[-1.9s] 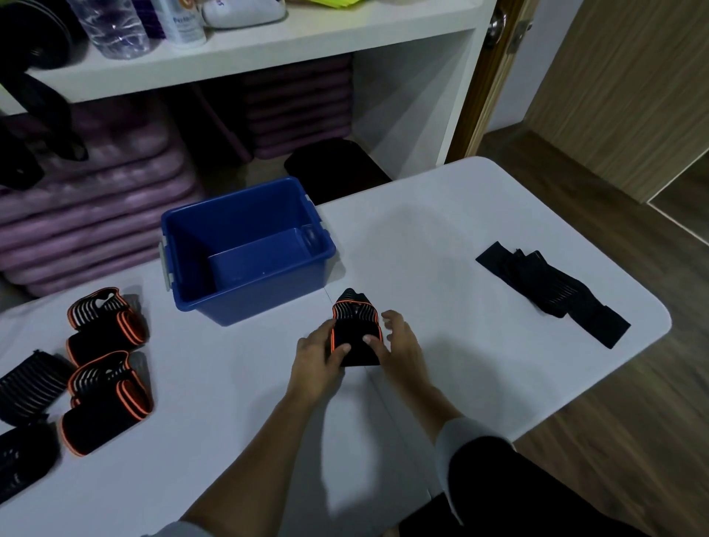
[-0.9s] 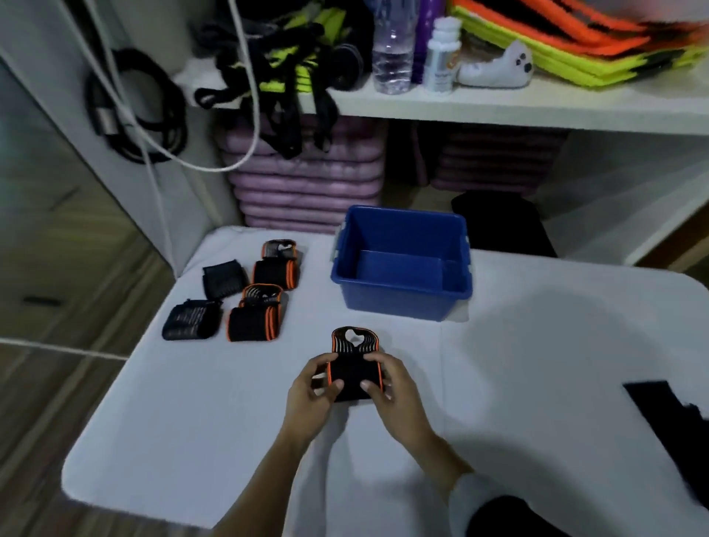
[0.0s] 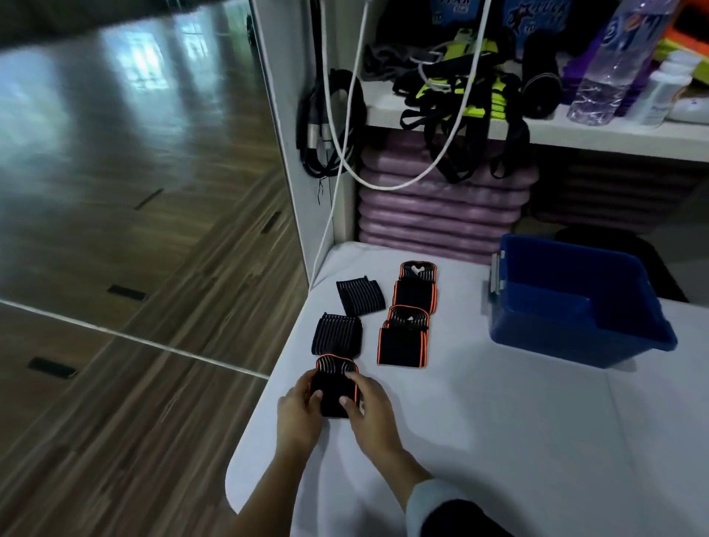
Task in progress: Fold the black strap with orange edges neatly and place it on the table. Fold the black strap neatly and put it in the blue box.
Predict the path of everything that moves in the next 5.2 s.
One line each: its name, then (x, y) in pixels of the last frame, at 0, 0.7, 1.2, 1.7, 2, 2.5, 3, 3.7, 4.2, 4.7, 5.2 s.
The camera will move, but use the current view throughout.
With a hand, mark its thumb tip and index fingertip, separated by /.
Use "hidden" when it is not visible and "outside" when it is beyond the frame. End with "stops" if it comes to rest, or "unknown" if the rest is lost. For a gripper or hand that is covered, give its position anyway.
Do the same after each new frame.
black strap with orange edges: (335, 387) (343, 387) (356, 394) hidden hidden hidden hidden hidden hidden hidden hidden
left hand: (317, 391)/(319, 371) (347, 385)/(353, 372) (576, 438)/(579, 430) outside outside outside outside outside outside outside outside
right hand: (343, 399)/(344, 373) (383, 395)/(385, 369) (638, 471)/(644, 451) outside outside outside outside outside outside outside outside

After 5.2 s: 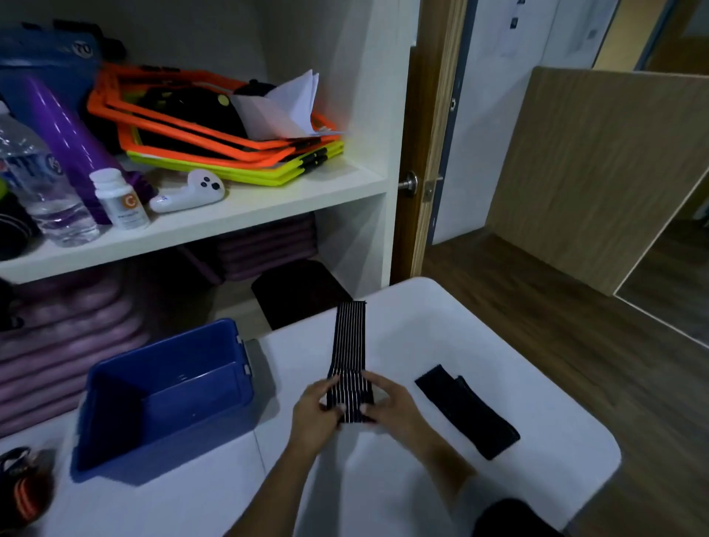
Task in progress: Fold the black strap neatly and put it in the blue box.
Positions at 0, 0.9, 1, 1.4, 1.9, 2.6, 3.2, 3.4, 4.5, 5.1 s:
black striped strap: (350, 363) (349, 428) (353, 412) stops
black striped strap: (468, 412) (468, 412) (468, 412) (458, 413) (464, 421) (411, 376) (366, 298) (368, 241) (345, 431) (347, 434)
left hand: (338, 407)/(337, 374) (364, 474)/(367, 461) (383, 445)/(385, 433) (430, 384)/(411, 381) (426, 392)/(425, 384) (383, 339)/(383, 336) (353, 240)/(354, 227) (350, 202)/(350, 181) (325, 526)/(325, 494) outside/(332, 515)
right hand: (364, 414)/(361, 380) (395, 483)/(390, 473) (420, 442)/(414, 432) (445, 372)/(448, 350) (442, 385)/(440, 370) (405, 331)/(409, 331) (370, 240)/(366, 227) (367, 203)/(367, 178) (359, 527)/(367, 477) outside/(362, 509)

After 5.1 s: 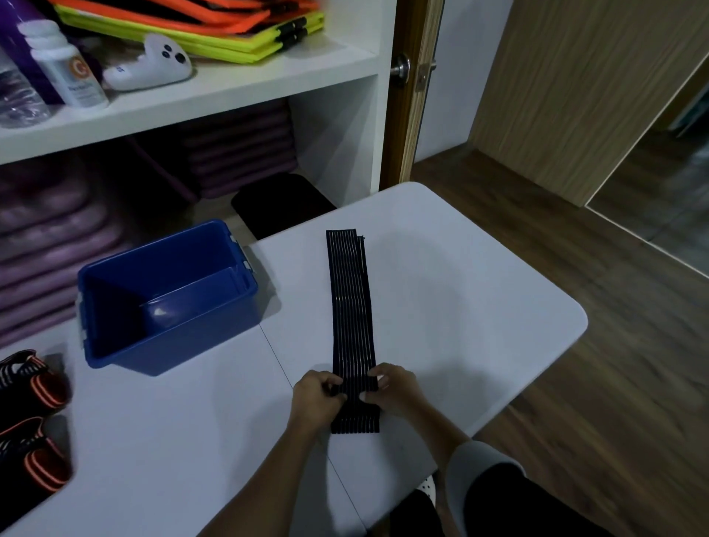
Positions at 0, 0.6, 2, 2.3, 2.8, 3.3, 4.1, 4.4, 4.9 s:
black striped strap: (367, 327) (364, 333) (360, 319) (361, 318) (359, 304) (358, 301) (354, 298) (351, 293) (346, 292)
black striped strap: (350, 319) (349, 328) (349, 318) (351, 316) (350, 300) (350, 297) (347, 293) (344, 288) (341, 286)
left hand: (343, 397)/(342, 382) (342, 414)/(343, 400) (343, 385)/(343, 365) (350, 380)/(345, 366) (350, 348)/(350, 345) (350, 371)/(347, 336) (346, 351)/(341, 314) (347, 321)/(341, 310) (341, 311)/(338, 287)
right hand: (361, 397)/(368, 376) (371, 438)/(368, 402) (364, 376)/(377, 372) (366, 376)/(365, 358) (368, 350)/(370, 347) (366, 369)/(365, 341) (360, 347)/(362, 313) (364, 324)/(361, 308) (359, 303)/(357, 287)

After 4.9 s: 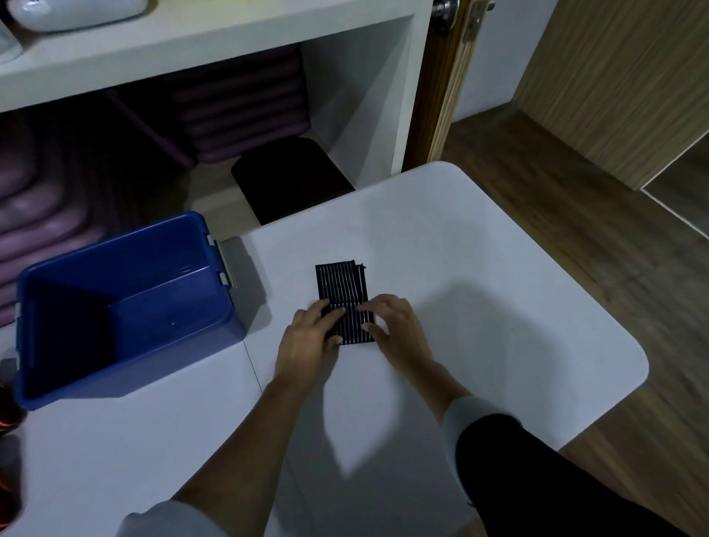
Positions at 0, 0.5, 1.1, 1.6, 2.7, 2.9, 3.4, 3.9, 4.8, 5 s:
black striped strap: (350, 304) (346, 300) (341, 283) (342, 291) (311, 303) (243, 283) (80, 298) (112, 318) (121, 310) (115, 312)
black striped strap: (342, 303) (340, 299) (341, 283) (342, 291) (311, 303) (243, 283) (80, 298) (112, 318) (121, 310) (115, 312)
left hand: (340, 336)/(339, 305) (340, 322)/(336, 301) (336, 292)/(318, 278) (331, 288)/(319, 283) (295, 304)/(275, 285) (218, 292)/(196, 264) (6, 345)/outside (2, 347)/(10, 316) (21, 348)/(12, 314) (18, 352)/(10, 322)
right hand: (363, 326)/(362, 306) (366, 321)/(363, 313) (351, 294)/(366, 275) (354, 291)/(364, 275) (325, 297)/(312, 280) (260, 278)/(240, 257) (92, 297)/(80, 275) (122, 311)/(103, 299) (125, 309)/(126, 280) (116, 308)/(119, 277)

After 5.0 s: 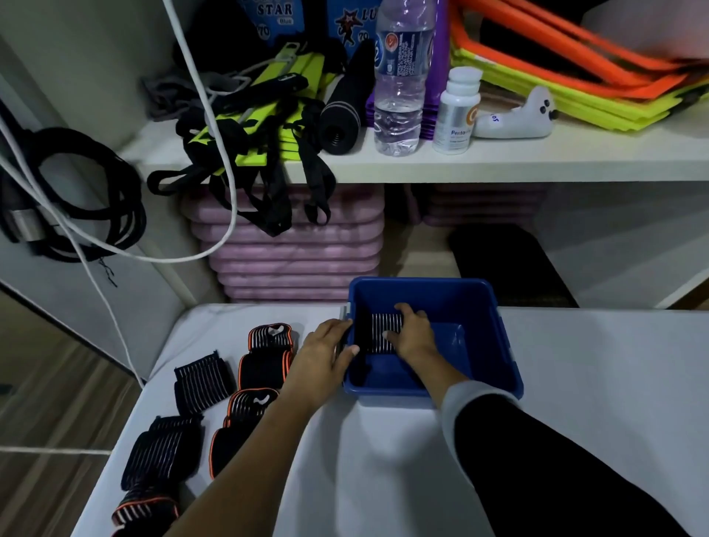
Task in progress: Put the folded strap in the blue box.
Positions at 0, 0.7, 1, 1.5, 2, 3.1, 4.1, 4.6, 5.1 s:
folded black striped strap: (163, 454) (163, 454) (156, 455) (169, 446) (164, 447) (422, 324) (428, 336) (429, 335) (435, 329)
left hand: (354, 344)/(350, 317) (149, 465)/(158, 445) (115, 458)/(119, 430) (134, 464)/(145, 429) (130, 468)/(138, 433) (369, 333)/(369, 303) (368, 342)/(364, 309) (347, 339)/(353, 315) (166, 438)/(174, 420)
right hand: (389, 332)/(396, 307) (213, 456)/(208, 441) (153, 459)/(162, 425) (165, 455)/(174, 414) (154, 460)/(152, 420) (425, 324)/(429, 297) (445, 326)/(439, 309) (433, 329)/(439, 315) (223, 445)/(226, 425)

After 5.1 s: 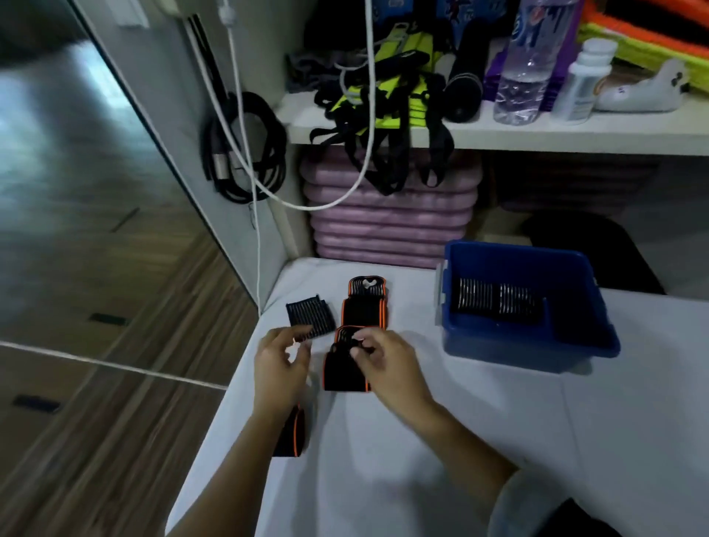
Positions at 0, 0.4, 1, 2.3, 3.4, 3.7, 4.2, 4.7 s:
black strap with orange edges: (291, 434) (275, 424) (283, 416) (483, 307) (473, 321) stops
left hand: (307, 341)/(313, 328) (258, 435)/(261, 395) (267, 430)/(268, 396) (449, 278)/(448, 258) (443, 294)/(447, 274) (400, 296)/(410, 285) (338, 375)/(337, 335) (340, 372)/(346, 343)
right hand: (353, 350)/(353, 337) (266, 452)/(288, 386) (283, 440)/(283, 392) (491, 312)/(488, 291) (487, 330)/(476, 312) (471, 291)/(471, 279) (352, 383)/(358, 343) (359, 374)/(356, 343)

